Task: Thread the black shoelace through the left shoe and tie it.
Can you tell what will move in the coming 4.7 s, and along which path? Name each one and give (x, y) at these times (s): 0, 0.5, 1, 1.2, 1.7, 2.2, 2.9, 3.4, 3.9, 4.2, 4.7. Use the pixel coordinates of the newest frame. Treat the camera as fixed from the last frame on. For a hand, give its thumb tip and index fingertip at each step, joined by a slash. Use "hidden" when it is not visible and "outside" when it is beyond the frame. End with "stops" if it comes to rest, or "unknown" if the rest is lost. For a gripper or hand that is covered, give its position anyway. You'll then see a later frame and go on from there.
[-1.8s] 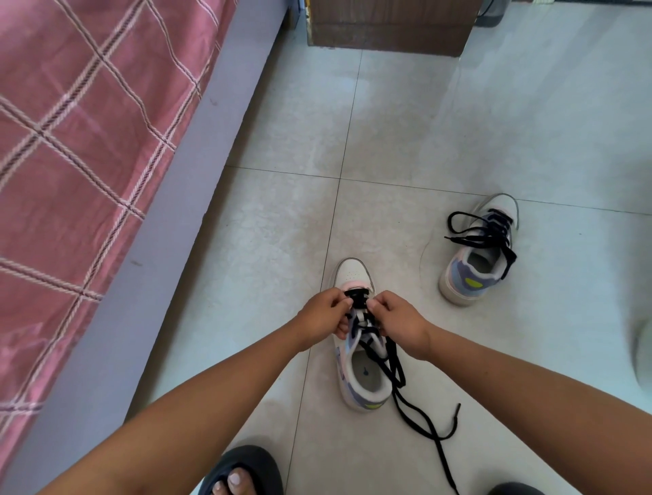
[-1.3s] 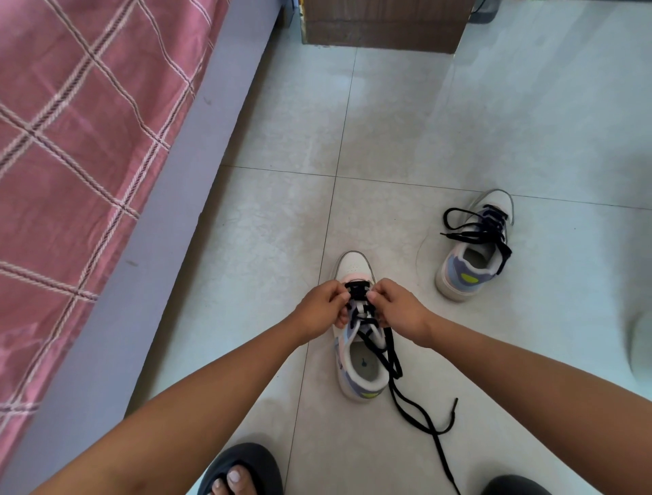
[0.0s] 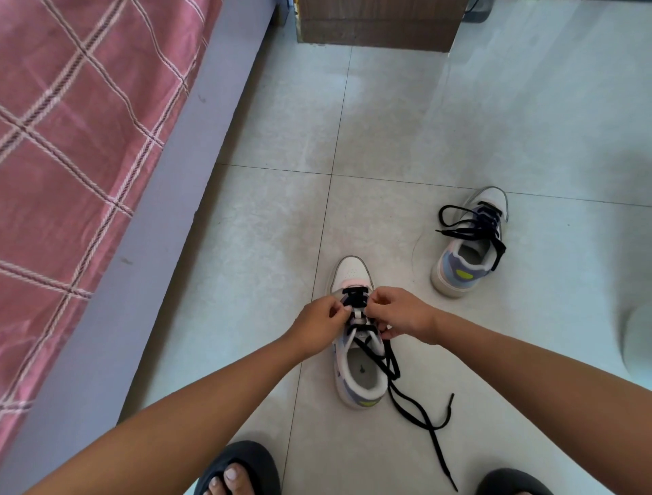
black shoelace: (379, 345) (377, 343) (379, 346) (376, 347) (377, 344) (379, 344) (382, 352) (382, 343) (382, 342) (382, 342) (376, 324)
left hand: (351, 306)/(342, 318) (345, 304)/(341, 314) (354, 302)/(351, 309) (344, 310)/(342, 319) (353, 302)/(350, 311) (351, 301)/(351, 313) (359, 321)/(351, 328) (352, 289)/(350, 309) (347, 312)/(350, 323) (358, 307)/(352, 319) (355, 322)/(338, 321)
right hand: (363, 310)/(369, 310) (368, 306)/(373, 311) (360, 303)/(371, 309) (374, 309)/(375, 316) (370, 303)/(373, 310) (368, 304)/(371, 310) (363, 330)/(373, 329) (373, 306)/(383, 315) (376, 307)/(381, 320) (369, 311)/(376, 320) (370, 341)/(383, 322)

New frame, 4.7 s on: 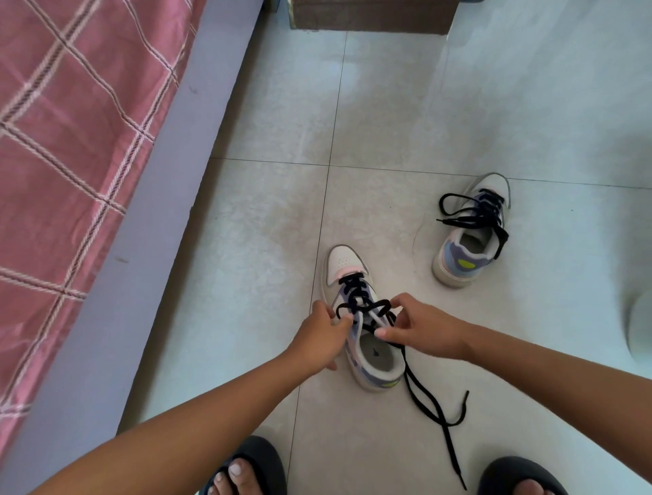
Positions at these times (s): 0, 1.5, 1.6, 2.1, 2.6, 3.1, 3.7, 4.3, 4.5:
white and purple sneaker: (363, 318) (365, 150) (373, 138) (402, 78) (406, 28) (371, 130) (363, 156) (341, 188) (321, 224)
black shoelace: (377, 316) (364, 232) (368, 228) (389, 206) (390, 205) (397, 219) (388, 219) (358, 239) (347, 260)
left hand: (355, 315)/(339, 315) (343, 205)/(316, 142) (347, 200)/(324, 129) (340, 205)/(379, 135) (332, 213)/(367, 171) (340, 225)/(378, 199) (328, 228)/(366, 207) (315, 228)/(334, 191) (312, 245)/(321, 210)
right hand: (371, 334)/(384, 314) (370, 221)/(379, 153) (388, 212)/(392, 156) (418, 192)/(409, 129) (401, 222)/(408, 139) (395, 190)/(398, 199) (388, 177)/(387, 184) (376, 208)/(367, 226) (332, 269)/(347, 265)

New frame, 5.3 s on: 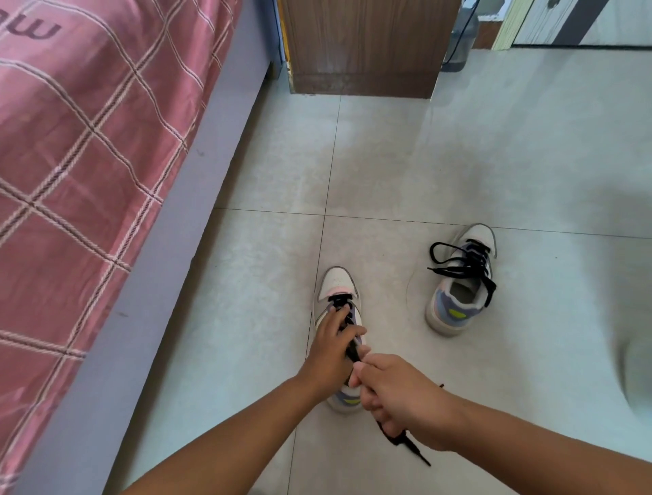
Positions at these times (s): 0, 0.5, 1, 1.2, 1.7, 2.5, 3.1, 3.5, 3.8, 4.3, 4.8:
white and purple sneaker: (341, 337) (351, 345) (345, 352) stops
black shoelace: (354, 352) (360, 309) (356, 294) (354, 299) (349, 313) (356, 304) (356, 317) (352, 311) (356, 310) (357, 319) (345, 317)
left hand: (358, 349)/(366, 321) (361, 322)/(360, 335) (340, 284)/(340, 289) (315, 266)/(334, 286) (337, 297)/(322, 319) (345, 302)/(360, 303) (323, 270)/(324, 280) (293, 274)/(292, 291) (356, 298)/(358, 316) (326, 301)/(340, 311) (323, 304)/(332, 316)
right hand: (357, 365)/(351, 386) (386, 286)/(380, 266) (344, 317)/(354, 328) (352, 309)/(344, 319) (350, 313)/(341, 323) (357, 310)/(356, 310) (365, 318)/(371, 314) (366, 318)/(374, 314) (358, 318)/(368, 316) (378, 306)/(379, 311) (355, 310)/(350, 317)

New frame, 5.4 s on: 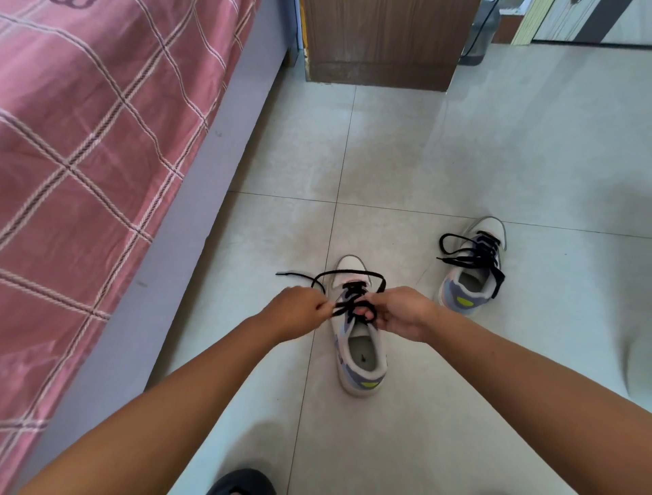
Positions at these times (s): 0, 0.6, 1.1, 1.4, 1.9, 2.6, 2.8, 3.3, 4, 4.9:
left hand: (332, 300)/(317, 317) (348, 302)/(364, 308) (354, 307)/(368, 302) (357, 316)/(351, 319) (308, 285)/(312, 283) (295, 291)/(300, 297) (274, 290)/(282, 284) (293, 267)/(294, 269) (363, 291)/(350, 309) (356, 298)/(369, 293)
right hand: (364, 300)/(354, 306) (367, 309)/(359, 313) (364, 304)/(358, 297) (361, 310)/(368, 311) (371, 321)/(375, 323) (371, 329)/(376, 332) (372, 332)/(377, 333) (377, 317)/(375, 322) (362, 292)/(356, 308) (367, 304)/(366, 296)

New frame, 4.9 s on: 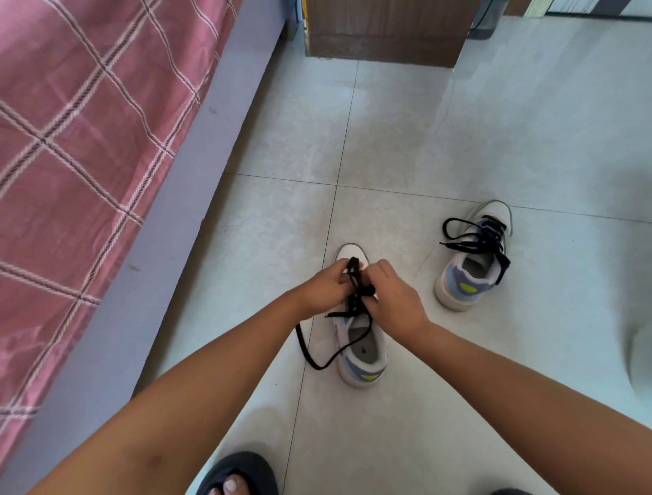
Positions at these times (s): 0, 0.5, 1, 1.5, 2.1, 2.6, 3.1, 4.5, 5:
white and purple sneaker: (360, 320) (360, 320) (360, 320) (360, 320) (360, 320) (361, 312) (362, 312) (321, 341) (354, 344)
white and purple sneaker: (476, 256) (476, 256) (476, 256) (476, 256) (476, 256) (476, 256) (476, 256) (476, 256) (405, 349)
black shoelace: (358, 294) (355, 300) (358, 300) (358, 299) (359, 301) (354, 296) (360, 292) (327, 334) (362, 338)
left hand: (357, 283)/(369, 279) (336, 281)/(335, 284) (312, 278)/(317, 274) (307, 264)/(302, 281) (293, 278)/(288, 286) (363, 335)/(337, 299) (346, 313)/(341, 285) (315, 346)/(301, 316) (367, 358)/(350, 305)
right hand: (367, 290)/(366, 282) (385, 304)/(384, 308) (392, 310)/(395, 317) (398, 313)/(397, 324) (414, 310)/(424, 331) (376, 331)/(370, 308) (369, 312)/(365, 290) (437, 328)/(433, 331) (406, 313)/(410, 307)

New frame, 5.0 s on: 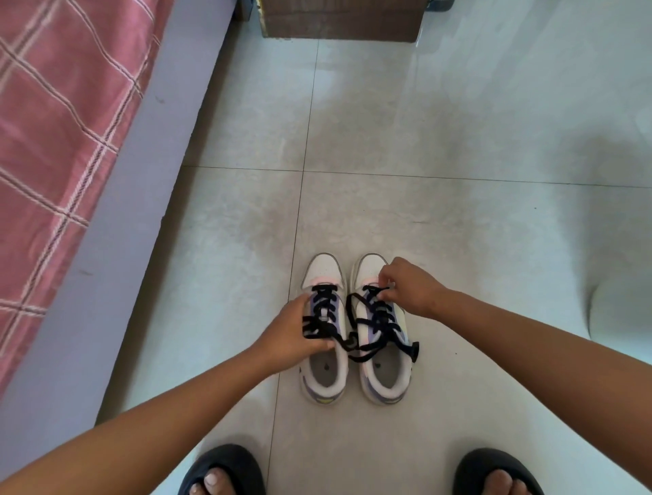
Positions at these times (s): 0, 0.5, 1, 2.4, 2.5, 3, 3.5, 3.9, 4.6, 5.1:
black shoelace: (324, 322) (326, 303) stops
left hand: (339, 341)/(320, 290) (361, 287)/(363, 281) (359, 287)/(365, 271) (362, 290)/(361, 297) (366, 289)/(363, 296) (373, 294)/(368, 289) (373, 293)/(379, 289) (374, 300)/(372, 297) (377, 310)/(377, 313) (375, 316)/(379, 314)
right hand: (377, 293)/(381, 287) (380, 284)/(384, 284) (385, 282)/(386, 284) (385, 289)/(377, 277) (383, 289)/(377, 279) (386, 298)/(387, 294) (388, 299)/(377, 293) (397, 314)/(386, 302) (390, 311)/(387, 313) (397, 319)/(388, 317)

